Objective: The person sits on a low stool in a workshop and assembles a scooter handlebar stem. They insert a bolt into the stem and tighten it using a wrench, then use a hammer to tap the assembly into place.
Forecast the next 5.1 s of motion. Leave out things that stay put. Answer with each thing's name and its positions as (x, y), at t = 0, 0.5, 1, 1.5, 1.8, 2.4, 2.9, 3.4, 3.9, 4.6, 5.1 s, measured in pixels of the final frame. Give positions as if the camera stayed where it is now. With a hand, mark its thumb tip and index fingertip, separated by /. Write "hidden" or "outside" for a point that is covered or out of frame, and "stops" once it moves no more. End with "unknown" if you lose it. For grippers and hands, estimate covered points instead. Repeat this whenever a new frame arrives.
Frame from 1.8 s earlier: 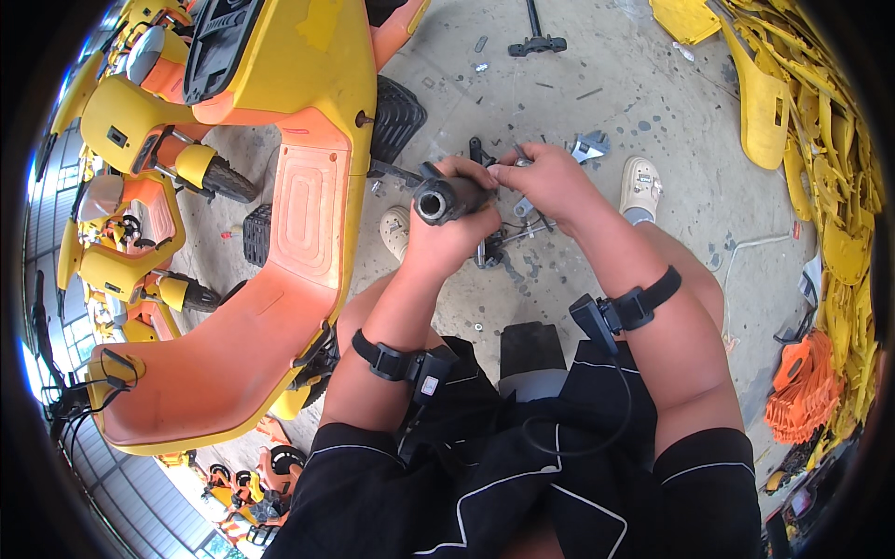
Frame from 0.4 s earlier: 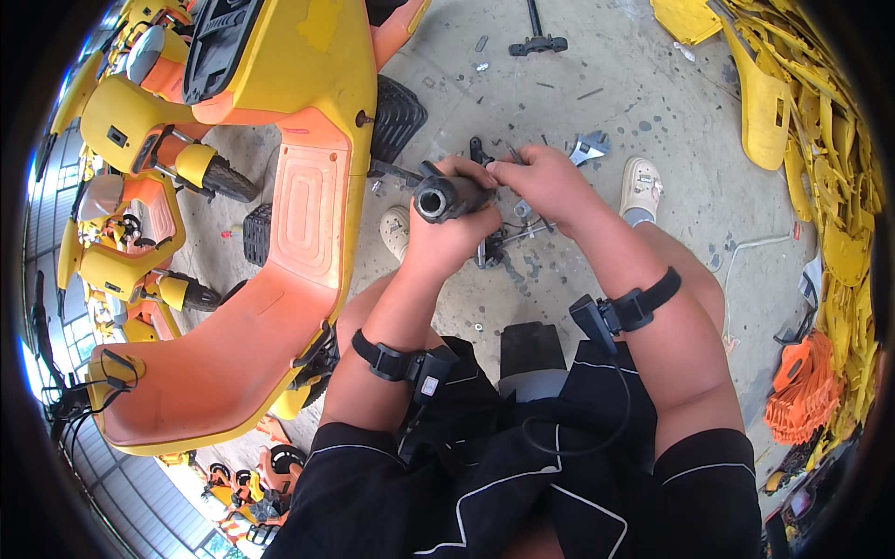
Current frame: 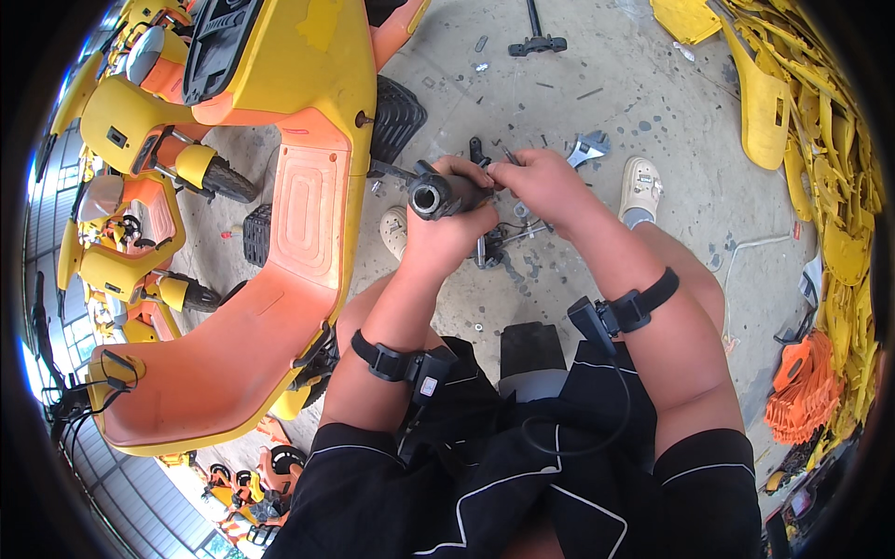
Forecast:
black scooter stem tube: (449, 196) (451, 196) (456, 199) (457, 183) (468, 177) stops
left hand: (483, 218)/(479, 187) (489, 205)/(481, 182) (489, 215)/(483, 191) (493, 201)/(485, 175) (499, 196)/(491, 170) (507, 198)/(495, 173) (502, 196)/(495, 172) (502, 196)/(491, 168) (503, 198)/(493, 171) (505, 201)/(496, 176) (505, 202)/(498, 178)
right hand: (493, 174)/(501, 178) (493, 176)/(504, 175) (493, 172)/(504, 172) (495, 168)/(504, 174) (505, 165)/(511, 173) (507, 163)/(514, 166) (501, 165)/(510, 168) (502, 161)/(508, 173) (503, 158)/(510, 166) (504, 164)/(515, 166) (504, 172)/(515, 172)

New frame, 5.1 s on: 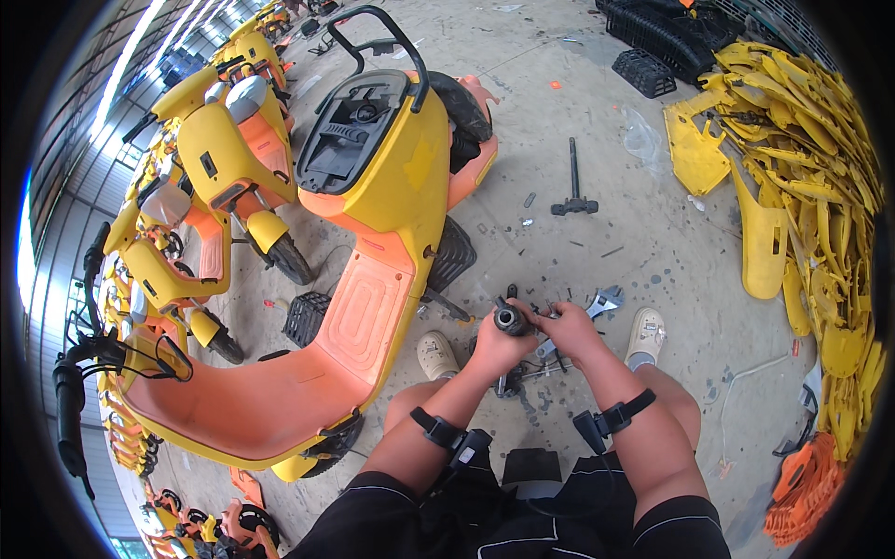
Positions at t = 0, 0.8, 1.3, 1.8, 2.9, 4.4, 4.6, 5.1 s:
black scooter stem tube: (512, 320) (509, 321) (505, 322) (495, 326) (496, 321) (470, 305) (472, 305) (478, 304)
black-handled ratchet wrench: (552, 312) (547, 313) (555, 309) (548, 309) (546, 310) (556, 344) (558, 343) (593, 334)
left hand: (532, 339)/(530, 321) (531, 342)/(528, 322) (528, 336)/(524, 319) (523, 340)/(518, 317) (521, 336)/(518, 315) (501, 325)/(492, 300) (505, 326)/(494, 301) (510, 327)/(502, 303)

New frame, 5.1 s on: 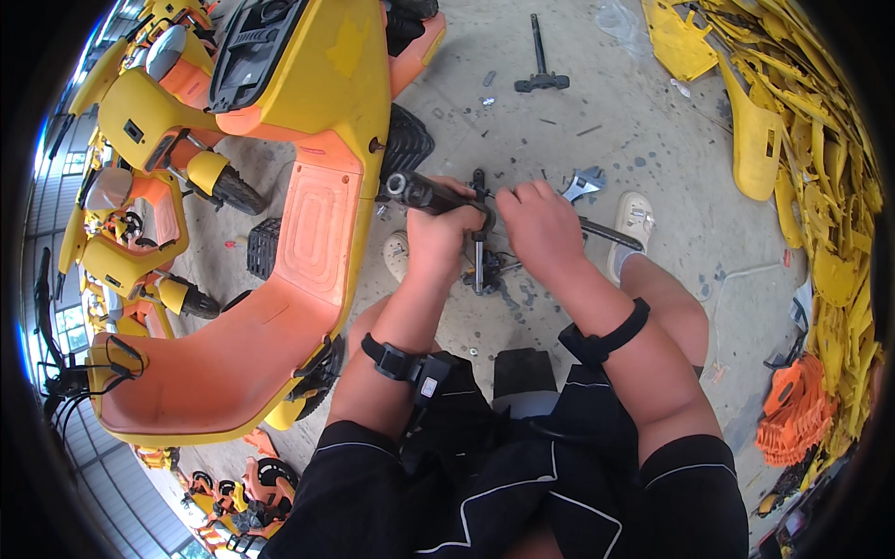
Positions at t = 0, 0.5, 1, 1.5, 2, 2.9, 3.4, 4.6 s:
black-handled ratchet wrench: (582, 224) (530, 207) (546, 267) (584, 234) (553, 269) (553, 275) (529, 203) (581, 235)

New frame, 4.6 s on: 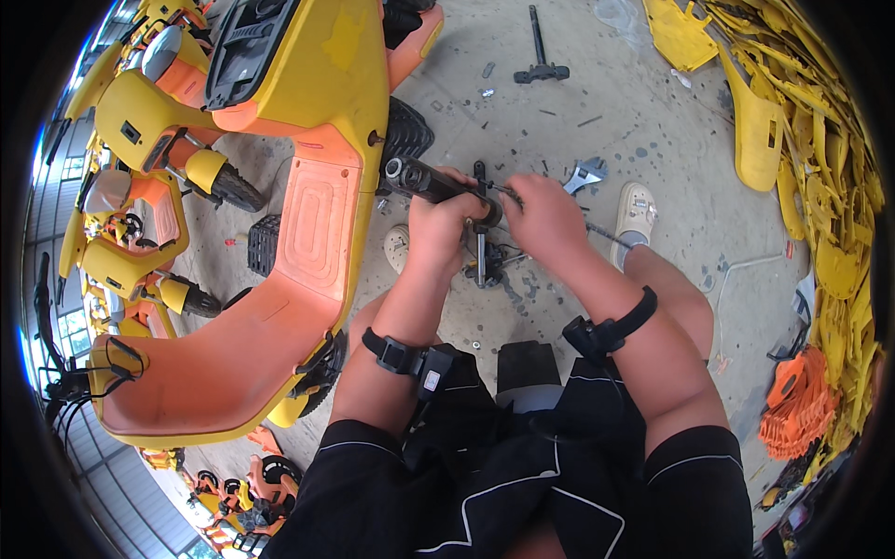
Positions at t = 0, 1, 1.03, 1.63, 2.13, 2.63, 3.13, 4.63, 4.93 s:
black scooter stem tube: (434, 184) (446, 198) (445, 198) (424, 190) (442, 192) (444, 193) (439, 191) (453, 198) (449, 198)
black-handled ratchet wrench: (585, 225) (546, 266) (546, 265) (525, 197) (555, 258) (555, 259) (515, 201) (522, 184) (522, 184)
left hand: (480, 204)/(465, 179) (482, 217)/(474, 189) (481, 218)/(474, 190) (472, 210)/(454, 181) (482, 212)/(469, 184) (482, 214)/(472, 185) (481, 209)/(465, 182) (490, 219)/(479, 191) (486, 221)/(476, 191)

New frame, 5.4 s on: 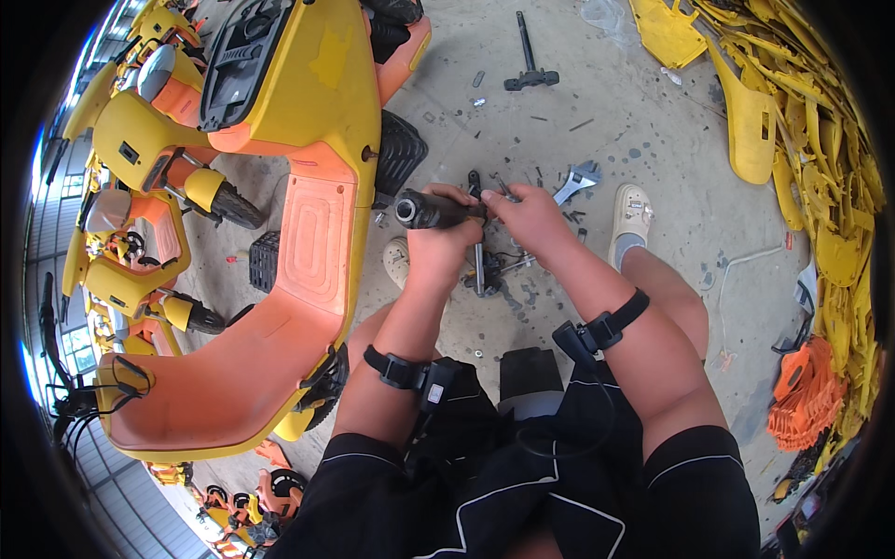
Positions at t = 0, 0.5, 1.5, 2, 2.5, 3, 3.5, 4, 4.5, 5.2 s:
black-handled ratchet wrench: (509, 194) (507, 193) (508, 197) (510, 195) (534, 263) (508, 197) stops

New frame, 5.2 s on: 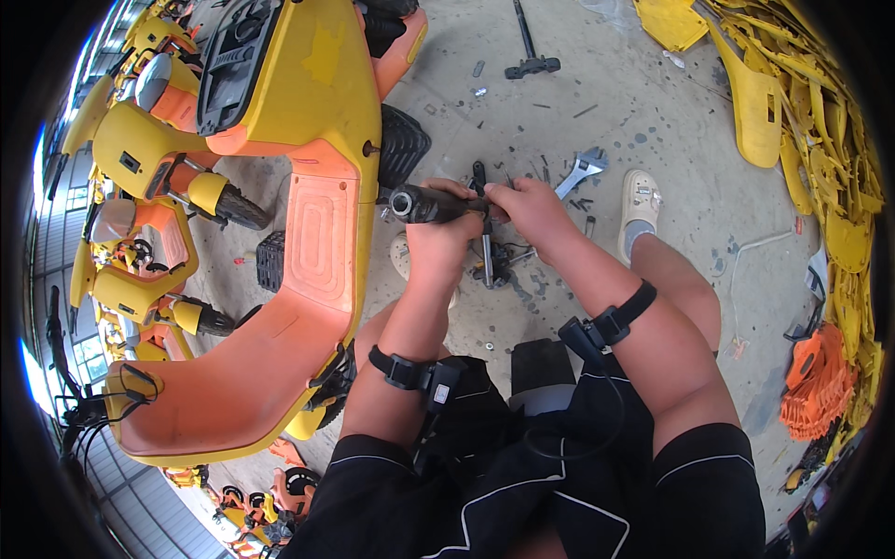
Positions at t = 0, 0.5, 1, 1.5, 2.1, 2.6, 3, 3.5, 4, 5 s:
black scooter stem tube: (436, 207) (436, 206) (432, 209) (449, 186) (450, 175) (446, 147) (443, 116) (445, 147) (465, 178) (462, 194)
black-handled ratchet wrench: (512, 186) (511, 186) (507, 189) (507, 172) (510, 167) (507, 142) (501, 120) (508, 147) (525, 187) (518, 194)
left hand: (476, 223)/(461, 194) (475, 222)/(461, 193) (474, 218)/(461, 197) (484, 206)/(473, 184) (483, 197)/(472, 176) (478, 167)/(467, 147) (473, 132)/(463, 113) (478, 168)/(468, 145) (503, 208)/(494, 184) (492, 220)/(483, 197)
right hand: (487, 193)/(492, 200) (486, 193)/(492, 202) (484, 193)/(497, 197) (494, 176)/(499, 189) (492, 169)/(496, 180) (486, 147)/(493, 160) (484, 124)/(484, 133) (488, 150)/(495, 166) (507, 193)/(514, 196) (498, 196)/(507, 207)

